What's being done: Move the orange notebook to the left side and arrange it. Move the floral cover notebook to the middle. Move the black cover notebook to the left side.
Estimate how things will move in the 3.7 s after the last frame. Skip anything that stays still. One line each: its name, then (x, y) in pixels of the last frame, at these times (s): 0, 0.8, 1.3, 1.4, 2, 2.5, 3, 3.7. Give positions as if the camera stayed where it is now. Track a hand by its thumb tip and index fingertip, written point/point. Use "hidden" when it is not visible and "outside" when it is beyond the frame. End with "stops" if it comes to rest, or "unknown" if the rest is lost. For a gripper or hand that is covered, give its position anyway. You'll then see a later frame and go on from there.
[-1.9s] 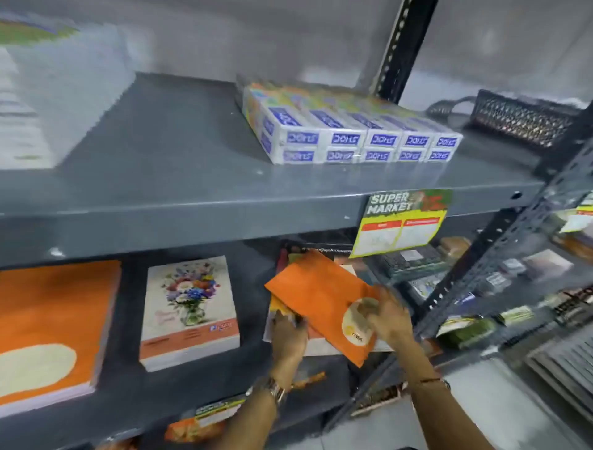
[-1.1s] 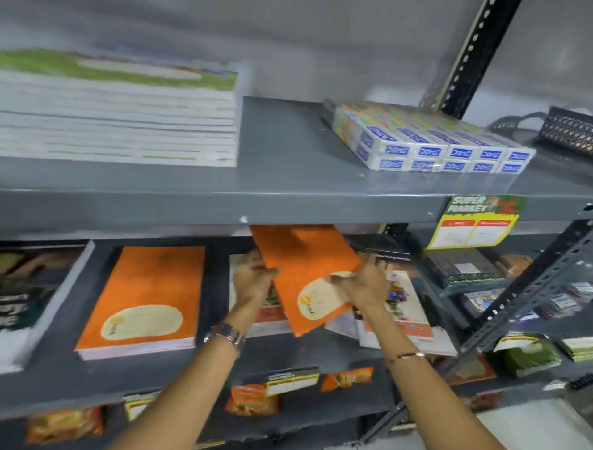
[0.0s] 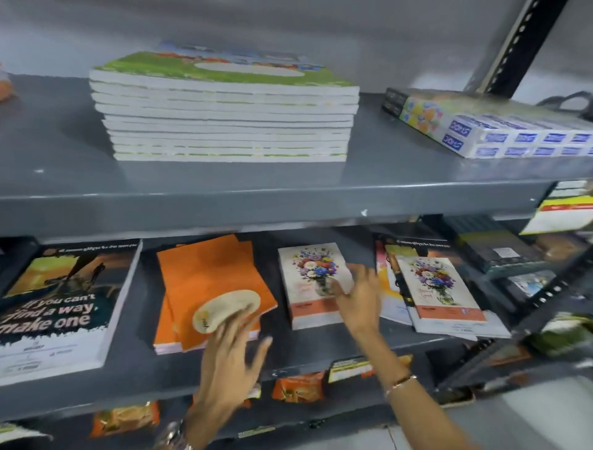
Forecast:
floral cover notebook: (438, 286) (423, 282) (343, 253) (331, 266) stops
black cover notebook ("If you can't find a way"): (445, 269) (445, 269) (445, 269) (445, 269) (445, 284) (448, 286) (398, 257) (46, 293)
left hand: (269, 337)/(262, 315) (304, 357)/(278, 344) (302, 358)/(278, 350) (302, 359)/(280, 352) (425, 343)/(403, 312) (429, 315)/(405, 306) (363, 268)/(368, 256) outside
right hand: (331, 280)/(349, 269) (450, 299)/(456, 305) (376, 260)/(382, 260) (361, 272)/(367, 276) (436, 291)/(452, 292) (469, 309)/(492, 311) (401, 275)/(422, 273) (96, 299)/(132, 279)

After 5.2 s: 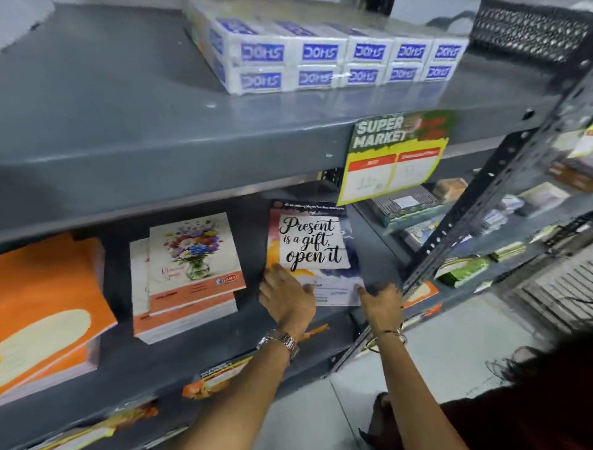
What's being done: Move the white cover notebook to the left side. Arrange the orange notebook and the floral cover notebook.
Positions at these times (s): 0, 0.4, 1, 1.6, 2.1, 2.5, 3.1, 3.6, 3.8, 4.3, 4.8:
orange notebook: (42, 311) (42, 311) (42, 311) (42, 311) (42, 311) (42, 311) (42, 311) (42, 311) (42, 311) (20, 314) (26, 309)
white cover notebook ("Present is a gift"): (313, 253) (333, 257) (148, 235) outside outside outside outside outside outside outside outside
left hand: (311, 282)/(274, 265) (321, 286)/(298, 271) (71, 271)/(61, 250) outside outside outside outside outside outside outside outside
right hand: (357, 285)/(374, 291) (388, 286)/(388, 284) (188, 255)/(188, 252) outside outside outside outside outside outside (47, 280)/(85, 254) (71, 307)/(98, 286)

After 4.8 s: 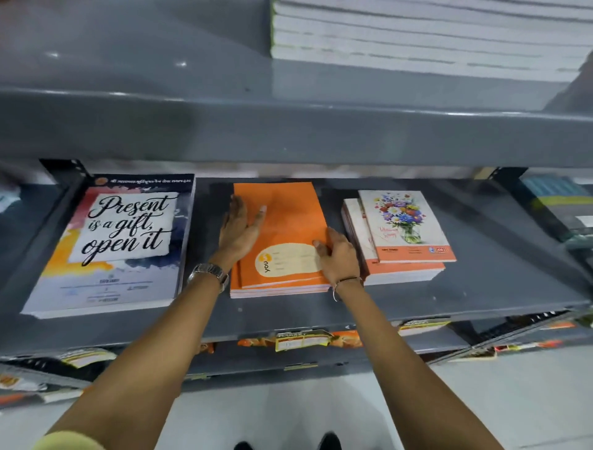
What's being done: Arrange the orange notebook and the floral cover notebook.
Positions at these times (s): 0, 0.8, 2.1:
floral cover notebook: (405, 224) (405, 224) (390, 231)
left hand: (265, 209)/(239, 193) (257, 217)/(235, 196) (374, 236)/(349, 219)
right hand: (318, 239)/(327, 228) (319, 242)/(336, 227) (427, 241)/(429, 231)

